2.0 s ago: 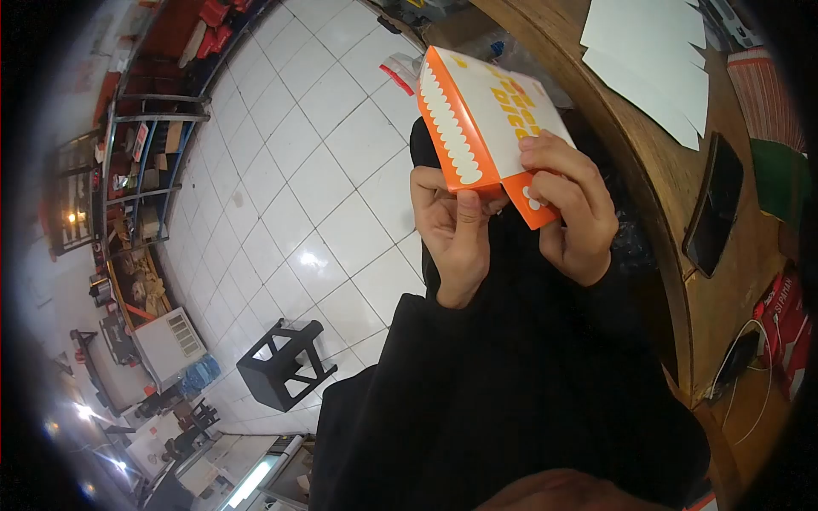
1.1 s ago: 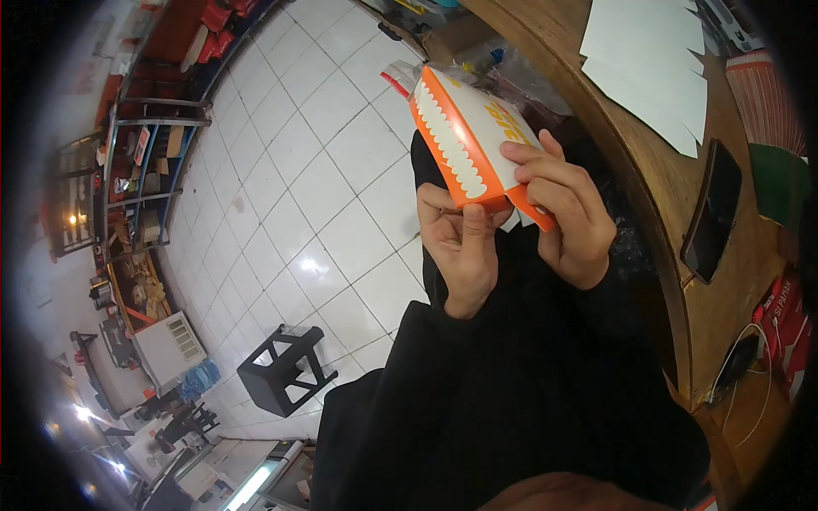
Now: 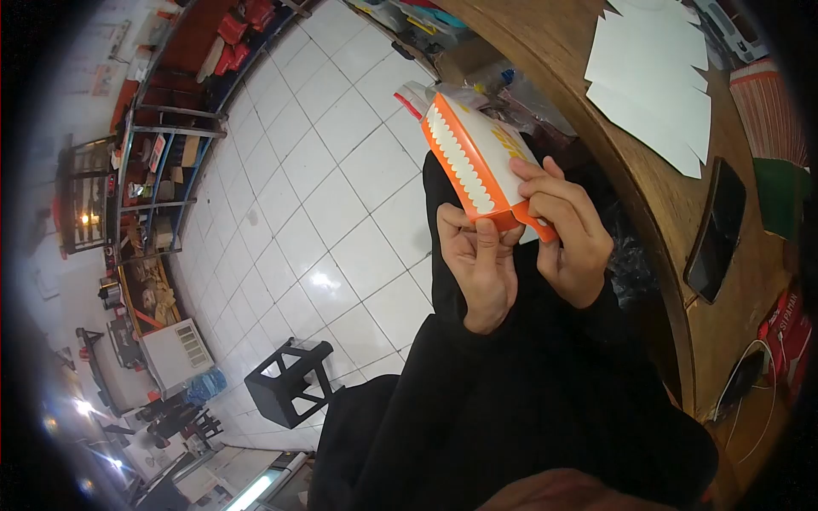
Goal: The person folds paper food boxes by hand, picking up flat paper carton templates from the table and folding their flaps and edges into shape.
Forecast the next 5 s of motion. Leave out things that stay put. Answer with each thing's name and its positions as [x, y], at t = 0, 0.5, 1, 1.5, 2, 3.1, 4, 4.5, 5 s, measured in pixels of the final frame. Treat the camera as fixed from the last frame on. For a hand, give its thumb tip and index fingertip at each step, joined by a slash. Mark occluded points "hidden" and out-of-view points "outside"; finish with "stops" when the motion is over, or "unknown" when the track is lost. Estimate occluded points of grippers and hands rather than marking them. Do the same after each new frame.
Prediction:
orange, green and white printed paper food box: [483, 160] [496, 137] [554, 215] [546, 275] [535, 274] [541, 261] [522, 214] [489, 182] [447, 188]
left hand: [476, 223]/[474, 215] [491, 190]/[486, 179] [523, 179]/[503, 159] [535, 216]/[529, 212] [520, 215]/[516, 215] [527, 214]/[513, 203] [520, 212]/[516, 211] [494, 214]/[498, 213] [413, 208]/[404, 193]
right hand: [533, 208]/[529, 194] [547, 175]/[548, 163] [570, 174]/[572, 167] [547, 224]/[545, 212] [531, 225]/[531, 212] [547, 218]/[543, 215] [541, 217]/[544, 212] [507, 215]/[506, 201] [533, 209]/[525, 185]

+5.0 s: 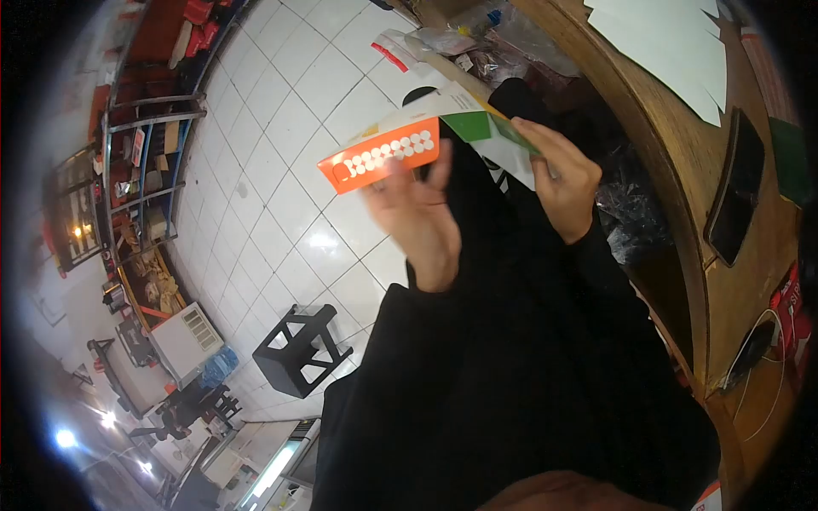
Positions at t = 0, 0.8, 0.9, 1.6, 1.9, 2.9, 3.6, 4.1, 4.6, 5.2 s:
orange, green and white printed paper food box: [428, 132] [459, 157] [452, 166] [449, 180] [443, 188] [452, 173] [432, 227] [434, 232] [433, 124] [532, 220]
left hand: [385, 158]/[376, 141] [516, 157]/[485, 131] [517, 159]/[497, 140] [439, 190]/[468, 150] [446, 231]/[458, 171] [511, 179]/[501, 165] [501, 177]/[490, 154] [499, 182]/[488, 157] [451, 153]/[456, 148] [427, 166]/[458, 92]
right hand: [531, 151]/[521, 123] [551, 149]/[547, 140] [545, 157]/[544, 147] [540, 168]/[538, 155] [532, 183]/[531, 173] [532, 146]/[520, 125] [523, 166]/[520, 148] [522, 173]/[522, 160] [489, 201]/[470, 170] [575, 187]/[559, 81]

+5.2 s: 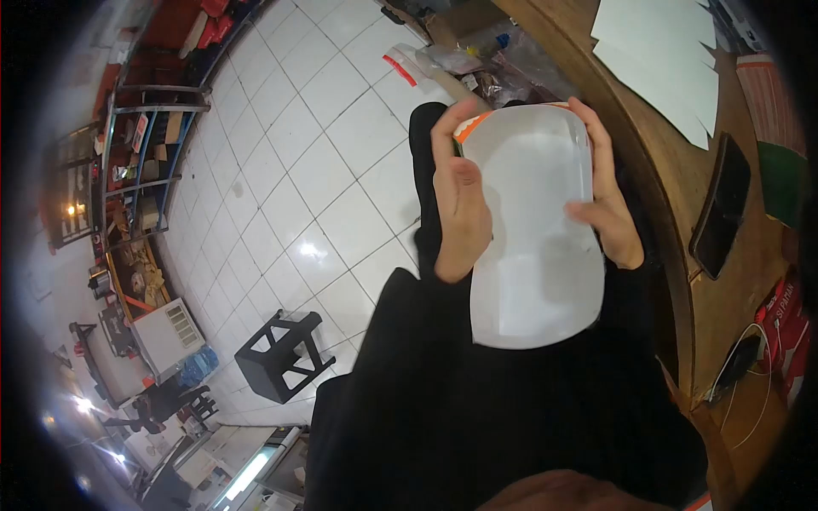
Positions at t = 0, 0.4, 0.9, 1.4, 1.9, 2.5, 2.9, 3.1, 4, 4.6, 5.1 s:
orange, green and white printed paper food box: [534, 224] [552, 223] [589, 155] [698, 220] hidden [789, 179] stops
paper carton template with yellow, orange and green flaps: [657, 45] [657, 45] [657, 45] [657, 45] [657, 45] [657, 45] [655, 31] [652, 29] [642, 168] [518, 206] [465, 151]
left hand: [450, 164]/[475, 106] [525, 124]/[517, 151] [543, 173]/[527, 148] [663, 223]/[666, 156] [576, 145]/[580, 106] [571, 155]/[583, 137] [508, 165]/[521, 149] [540, 161]/[550, 149] [656, 269]/[686, 282] [515, 201]/[498, 182] [474, 194]/[458, 186]
right hand: [574, 196]/[564, 103] [585, 143]/[585, 140] [629, 159]/[600, 180] [708, 277]/[692, 216] unknown

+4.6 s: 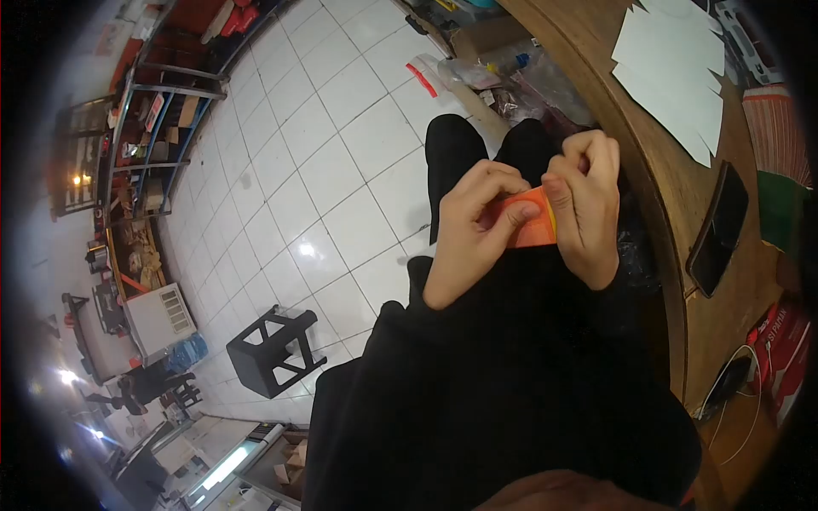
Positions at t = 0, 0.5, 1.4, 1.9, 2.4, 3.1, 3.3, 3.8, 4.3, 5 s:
paper carton template with yellow, orange and green flaps: [530, 217] [488, 159] [504, 152] [504, 158] [476, 183] [503, 120] [488, 125] [485, 133] [460, 139] [512, 105]
left hand: [535, 207]/[521, 189] [503, 195]/[487, 188] [540, 189]/[529, 176] [535, 184]/[532, 165] [539, 211]/[520, 178] [542, 194]/[551, 170] [523, 176]/[517, 164] [527, 168]/[525, 160] [503, 164]/[488, 149] [529, 187]/[522, 180]
right hand: [535, 183]/[545, 175] [545, 204]/[541, 166] [573, 168]/[579, 162] [560, 190]/[564, 176] [544, 214]/[541, 195] [598, 156]/[596, 121] [596, 155]/[590, 139] [569, 169]/[568, 155] [518, 215]/[514, 167] [575, 167]/[567, 146]

